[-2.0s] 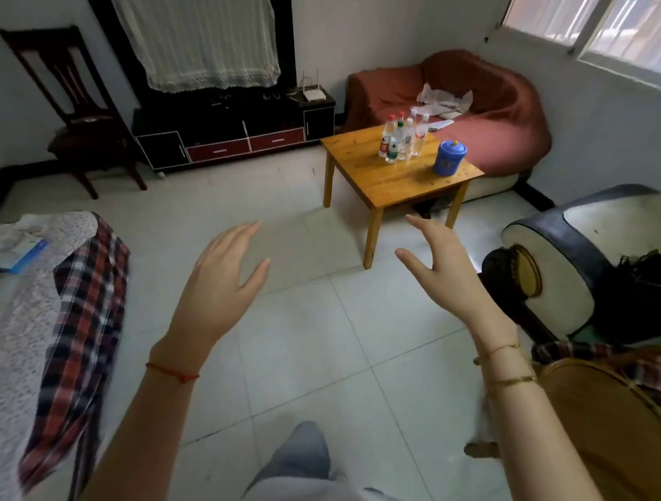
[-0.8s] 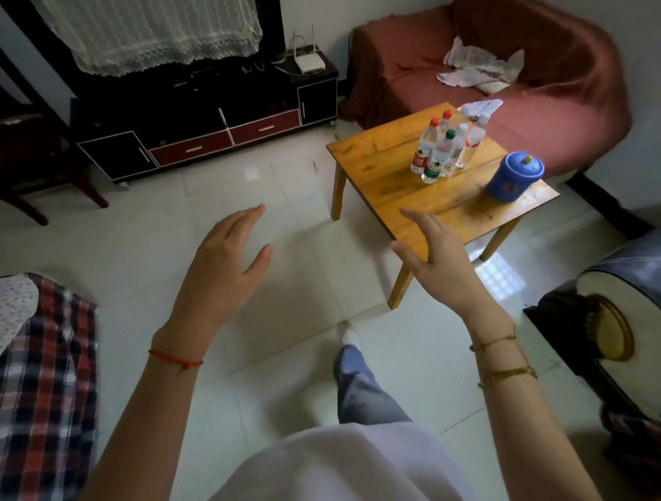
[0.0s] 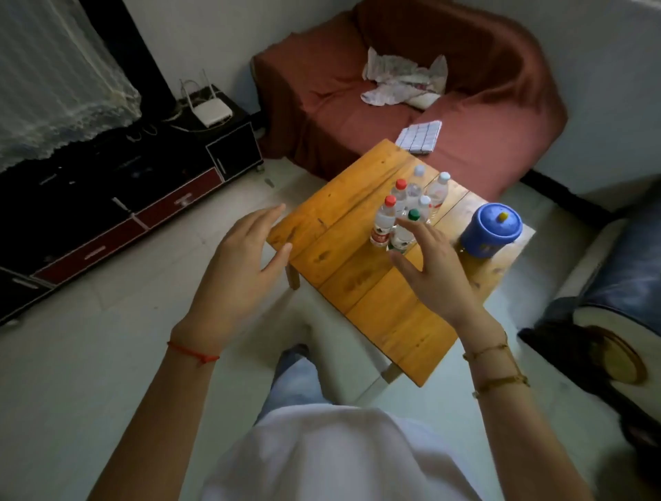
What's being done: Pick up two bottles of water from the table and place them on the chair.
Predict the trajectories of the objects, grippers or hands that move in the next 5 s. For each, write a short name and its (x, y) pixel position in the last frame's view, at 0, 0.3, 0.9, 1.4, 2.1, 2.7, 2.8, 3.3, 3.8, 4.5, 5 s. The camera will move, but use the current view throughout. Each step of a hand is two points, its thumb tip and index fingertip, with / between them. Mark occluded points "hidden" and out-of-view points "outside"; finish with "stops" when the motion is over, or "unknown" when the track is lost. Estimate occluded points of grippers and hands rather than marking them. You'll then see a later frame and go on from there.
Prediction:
red-capped water bottle: (383, 222) (383, 222) (383, 222) (383, 222) (386, 225) (368, 222) (361, 221) (303, 221) (200, 231) outside outside
green-capped water bottle: (404, 232) (404, 232) (404, 232) (404, 232) (401, 234) (392, 235) (386, 233) (337, 218) (234, 217) (9, 259) outside
left hand: (287, 243)/(281, 204) (318, 178)/(324, 149) (341, 150)/(357, 127) (379, 170)/(392, 154) (386, 203)/(397, 197) (367, 200)/(376, 195) (359, 199)/(367, 193) (296, 199)/(301, 187) (178, 210)/(173, 195) outside outside
right hand: (389, 250)/(398, 218) (390, 205)/(406, 184) (389, 195)/(411, 184) (407, 185)/(425, 179) (405, 212)/(412, 208) (392, 209)/(397, 205) (387, 206)/(392, 202) (329, 190)/(333, 180) (209, 192)/(208, 183) outside outside

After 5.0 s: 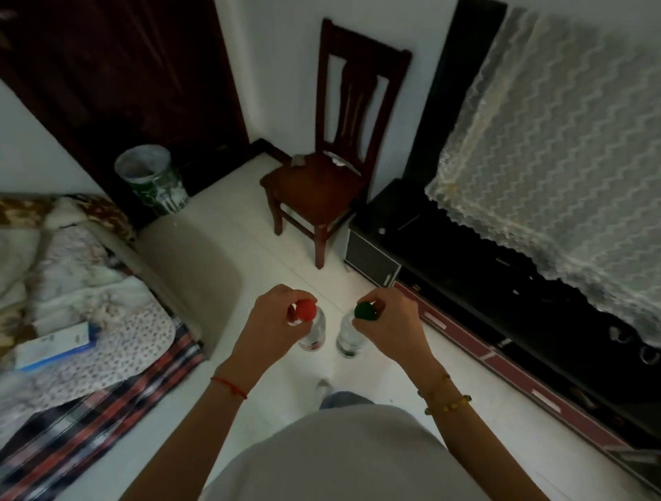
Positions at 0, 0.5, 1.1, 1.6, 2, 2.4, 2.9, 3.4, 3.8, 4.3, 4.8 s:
red-capped water bottle: (311, 324) (268, 199) (250, 134) (274, 116) (298, 110) (314, 125) (322, 140) (324, 146) stops
green-capped water bottle: (354, 330) (305, 205) (277, 138) (296, 125) (315, 123) (327, 135) (332, 150) stops
left hand: (313, 321)/(311, 301) (262, 180)/(264, 167) (240, 110)/(247, 101) (268, 92)/(274, 84) (295, 86)/(300, 83) (312, 102)/(316, 100) (325, 116)/(323, 119) (326, 122)/(327, 123) (321, 121)/(329, 117) (307, 75)/(315, 68) (288, 47)/(297, 36)
right hand: (355, 318)/(359, 305) (300, 184)/(304, 175) (271, 115)/(273, 107) (292, 101)/(296, 96) (312, 101)/(315, 97) (325, 113)/(327, 111) (328, 129)/(332, 127) (330, 133)/(336, 133) (332, 125)/(340, 125) (329, 84)/(341, 83) (318, 59)/(333, 53)

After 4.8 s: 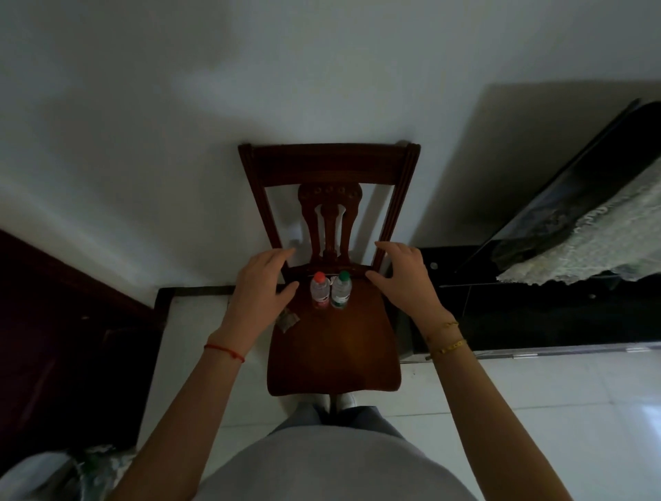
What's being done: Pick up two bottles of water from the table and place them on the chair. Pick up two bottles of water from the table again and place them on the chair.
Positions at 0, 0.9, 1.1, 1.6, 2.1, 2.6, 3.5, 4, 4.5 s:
left hand: (297, 281)/(291, 247) (332, 293)/(338, 254) (361, 305)/(370, 266) (527, 408)/(552, 369) outside outside outside unknown
right hand: (368, 270)/(377, 241) (415, 309)/(436, 275) (443, 328)/(468, 297) (626, 482)/outside outside outside unknown

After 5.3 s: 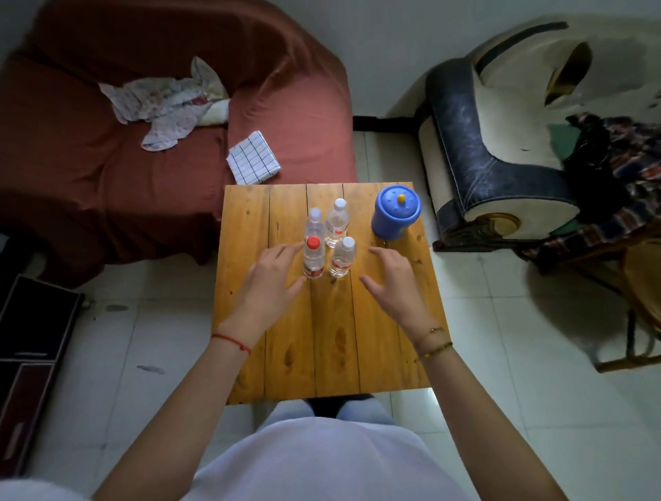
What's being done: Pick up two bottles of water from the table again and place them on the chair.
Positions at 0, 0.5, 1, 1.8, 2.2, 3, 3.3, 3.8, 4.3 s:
red-capped water bottle: (314, 257) (314, 257) (315, 256) (298, 286) (285, 336) outside outside outside hidden
white-capped water bottle: (343, 257) (343, 257) (339, 257) (344, 275) (340, 313) outside outside outside outside
left hand: (304, 276)/(302, 238) (317, 243)/(315, 221) (316, 247)/(318, 235) (303, 282)/(300, 263) (295, 345)/(286, 321) outside outside unknown
right hand: (360, 275)/(370, 247) (349, 237)/(352, 218) (345, 248)/(343, 239) (347, 265)/(344, 253) (341, 309)/(337, 295) outside outside outside unknown

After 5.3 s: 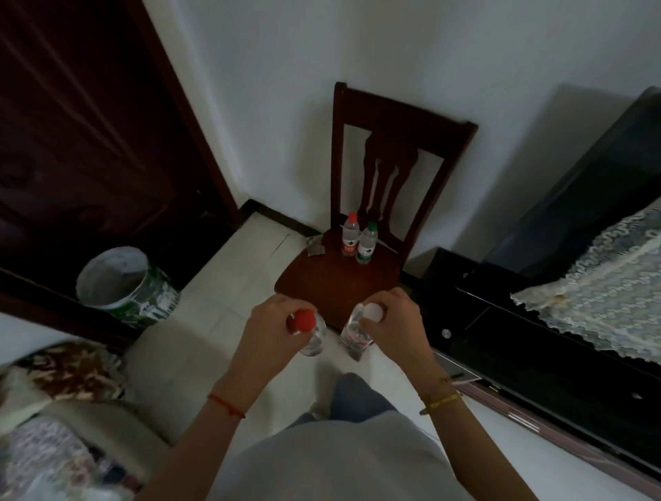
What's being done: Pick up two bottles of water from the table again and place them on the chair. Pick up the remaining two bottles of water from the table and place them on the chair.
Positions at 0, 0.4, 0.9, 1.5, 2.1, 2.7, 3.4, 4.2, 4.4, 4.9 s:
red-capped water bottle: (311, 332) (317, 261) (335, 230) (339, 237) (341, 245) (342, 234) (339, 240) stops
white-capped water bottle: (360, 330) (357, 276) (361, 246) (356, 251) (356, 261) stops
left hand: (312, 333)/(314, 309) (316, 248)/(320, 233) (335, 218)/(342, 207) (340, 223)/(345, 219) (342, 231)/(348, 228) (339, 220)/(346, 213) (314, 186)/(324, 171) (340, 186)/(359, 170) (372, 215)/(394, 202) (477, 447)/(524, 454)
right hand: (363, 321)/(364, 305) (355, 257)/(359, 244) (357, 221)/(361, 215) (354, 224)/(357, 222) (359, 239)/(357, 234) (358, 231)/(364, 227) (362, 202)/(378, 193) (388, 233)/(415, 224) (410, 277)/(442, 275) outside

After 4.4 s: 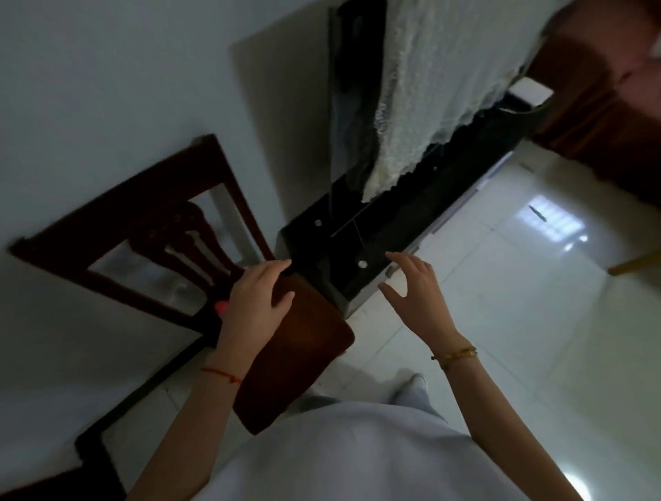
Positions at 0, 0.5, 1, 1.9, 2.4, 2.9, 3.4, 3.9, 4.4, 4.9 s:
left hand: (291, 291)/(287, 260) (539, 297)/(548, 267) outside outside outside outside outside outside outside outside
right hand: (380, 282)/(388, 252) (636, 329)/(658, 303) outside outside outside outside outside outside outside outside

